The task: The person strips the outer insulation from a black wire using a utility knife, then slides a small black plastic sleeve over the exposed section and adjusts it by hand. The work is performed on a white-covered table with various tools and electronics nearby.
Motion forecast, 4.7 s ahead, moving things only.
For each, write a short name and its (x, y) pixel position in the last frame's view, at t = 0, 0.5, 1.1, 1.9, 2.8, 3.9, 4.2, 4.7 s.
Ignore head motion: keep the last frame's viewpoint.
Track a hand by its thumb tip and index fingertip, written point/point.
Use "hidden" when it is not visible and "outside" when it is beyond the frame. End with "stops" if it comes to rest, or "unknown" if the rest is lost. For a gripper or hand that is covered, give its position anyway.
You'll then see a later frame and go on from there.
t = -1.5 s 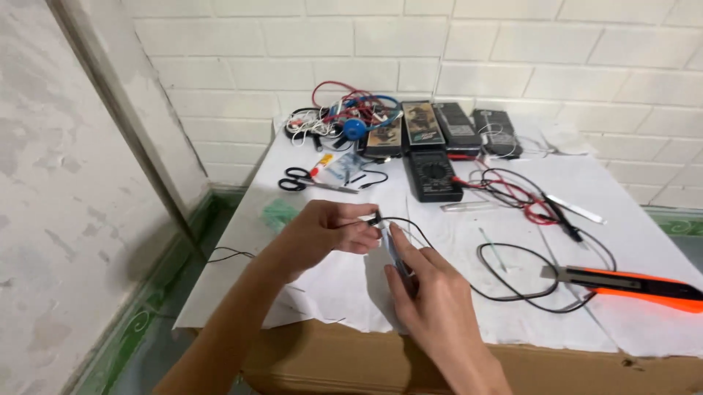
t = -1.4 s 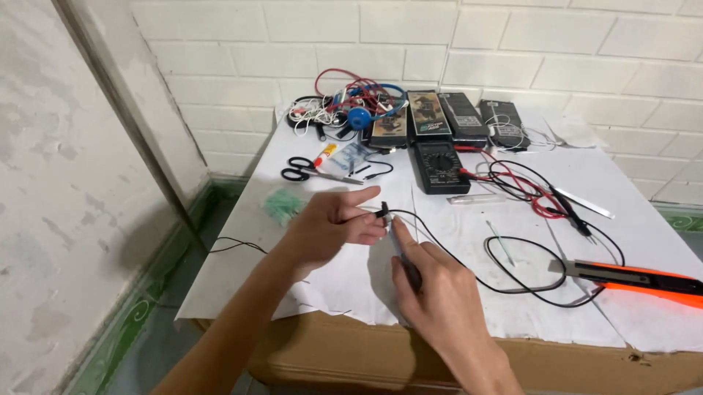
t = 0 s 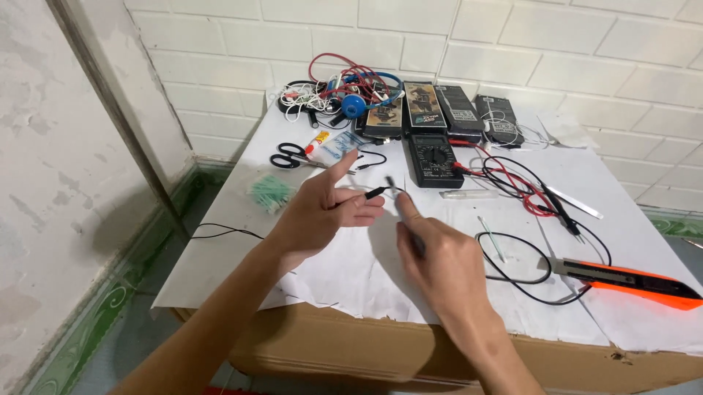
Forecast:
small blue-gray utility knife: (409, 223) (410, 234) (415, 223) (400, 223) (395, 224) (405, 224) (410, 219) (397, 211)
thin black wire with plastic sleeve: (389, 189) (410, 192) (391, 193) (395, 188) (404, 187) (409, 187) (407, 188) (416, 182)
left hand: (360, 202)/(356, 152) (371, 211)/(379, 148) (371, 207)/(364, 145) (365, 195)/(373, 173) (363, 202)/(371, 164) (372, 199)/(380, 157) (372, 199)/(379, 160) (378, 190)/(383, 178)
right hand: (401, 231)/(395, 198) (404, 242)/(403, 206) (411, 234)/(416, 201) (400, 231)/(404, 200) (388, 238)/(395, 202) (401, 240)/(407, 205) (408, 236)/(412, 202) (393, 229)/(401, 196)

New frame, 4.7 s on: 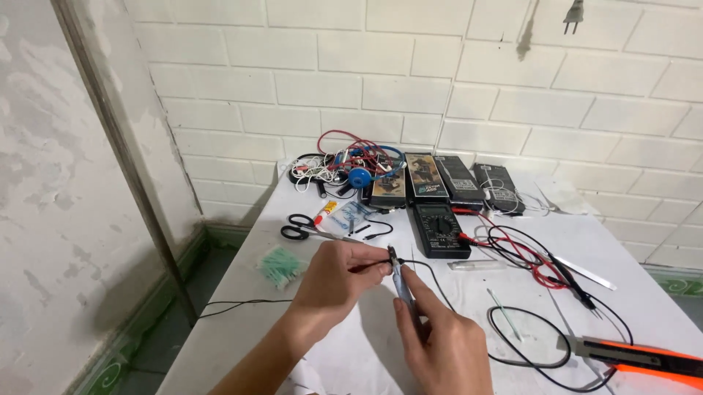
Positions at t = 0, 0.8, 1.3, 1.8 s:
small blue-gray utility knife: (404, 291) (398, 295) (388, 287) (391, 296)
left hand: (385, 271)/(389, 258) (375, 258)/(370, 266) (368, 269)/(377, 259) (368, 273)/(378, 267)
right hand: (401, 310)/(408, 275) (396, 310)/(406, 278) (384, 304)/(388, 266) (392, 306)/(392, 269)

